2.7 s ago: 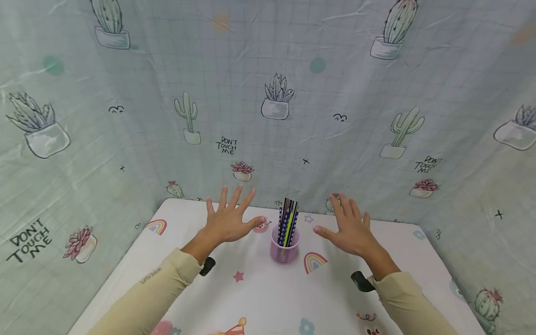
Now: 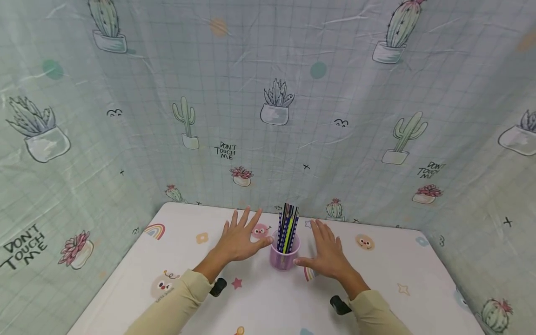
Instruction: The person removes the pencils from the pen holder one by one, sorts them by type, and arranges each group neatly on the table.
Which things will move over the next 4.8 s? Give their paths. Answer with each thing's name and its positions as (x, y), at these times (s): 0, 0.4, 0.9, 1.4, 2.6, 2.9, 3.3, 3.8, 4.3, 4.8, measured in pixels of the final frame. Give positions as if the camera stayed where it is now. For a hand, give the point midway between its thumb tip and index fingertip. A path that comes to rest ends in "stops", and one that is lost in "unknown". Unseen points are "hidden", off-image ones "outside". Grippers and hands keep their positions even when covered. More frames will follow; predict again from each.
blue pencil with white dots: (281, 233) (281, 233) (281, 233) (281, 233) (281, 234) (280, 233) (279, 232) (279, 226) (271, 218) (261, 213)
right hand: (302, 241) (300, 243) (294, 245) (289, 245) (285, 246) stops

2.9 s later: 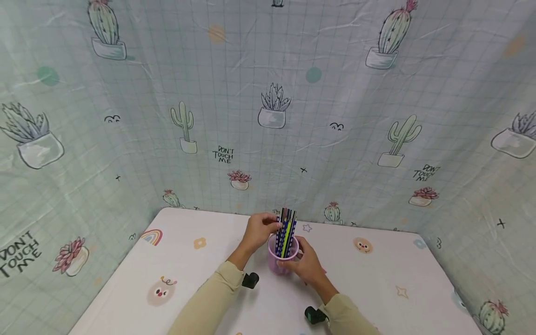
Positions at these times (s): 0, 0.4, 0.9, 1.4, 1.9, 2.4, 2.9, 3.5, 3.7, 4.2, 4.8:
blue pencil with white dots: (278, 236) (277, 235) (277, 229) (268, 221) (259, 215) (245, 216) (233, 220) (222, 226) (218, 227) (215, 234) (209, 245)
left hand: (279, 224) (276, 221) (275, 213) (266, 204) (254, 197) (240, 197) (229, 200) (219, 205) (216, 208) (214, 214) (208, 225)

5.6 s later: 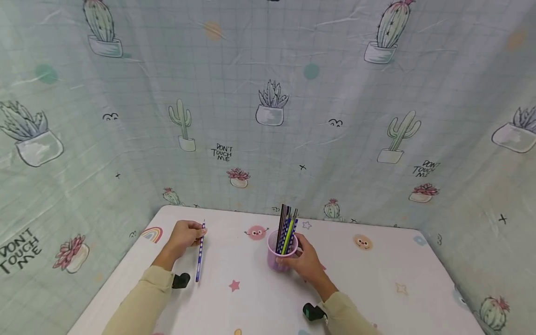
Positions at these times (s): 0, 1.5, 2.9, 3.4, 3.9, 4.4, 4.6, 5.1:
blue pencil with white dots: (200, 251) (190, 266) (184, 274) (188, 276) stops
left hand: (202, 232) (198, 246) (195, 254) (200, 248) (221, 242) (247, 241) (256, 242) (271, 242)

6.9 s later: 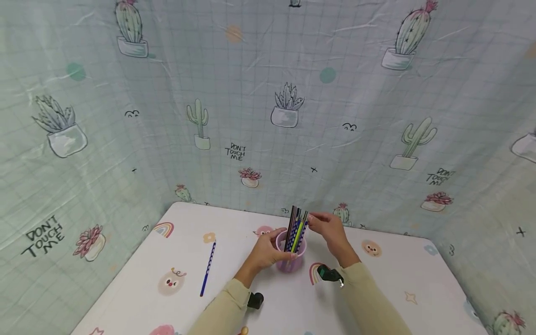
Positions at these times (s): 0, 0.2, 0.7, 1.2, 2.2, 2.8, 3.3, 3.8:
black pencil with white eraser: (301, 231) (302, 231) (300, 230) (304, 222) (331, 219) (336, 230) (338, 242) (339, 250)
right hand: (308, 215) (305, 211) (305, 208) (312, 192) (332, 181) (335, 194) (334, 205) (334, 215)

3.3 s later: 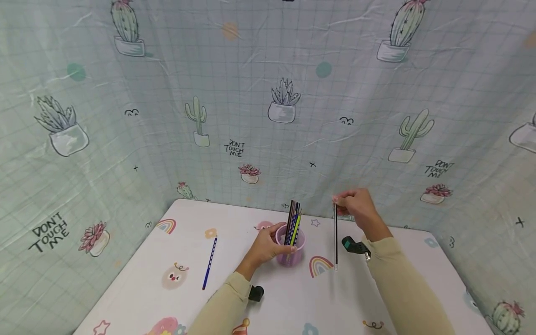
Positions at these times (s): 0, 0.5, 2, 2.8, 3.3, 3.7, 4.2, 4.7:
black pencil with white eraser: (336, 235) (337, 244) (336, 264) (334, 271) (332, 273) (327, 274) (324, 275) (323, 276)
right hand: (332, 200) (332, 210) (332, 231) (331, 237) (328, 241) (325, 242) (321, 243) (320, 247)

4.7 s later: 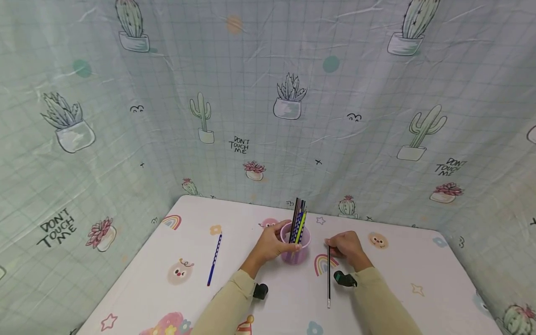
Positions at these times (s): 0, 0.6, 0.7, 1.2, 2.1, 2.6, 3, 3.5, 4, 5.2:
blue pencil with white dots: hidden hidden hidden hidden hidden (296, 228) (301, 228) (299, 225) (291, 220) (252, 211)
left hand: (296, 234) (296, 234) (296, 235) (296, 234) (295, 233) (293, 221) (299, 224) (298, 227) (293, 219) (256, 195)
right hand: (326, 245) (326, 241) (324, 240) (310, 240) (294, 241) stops

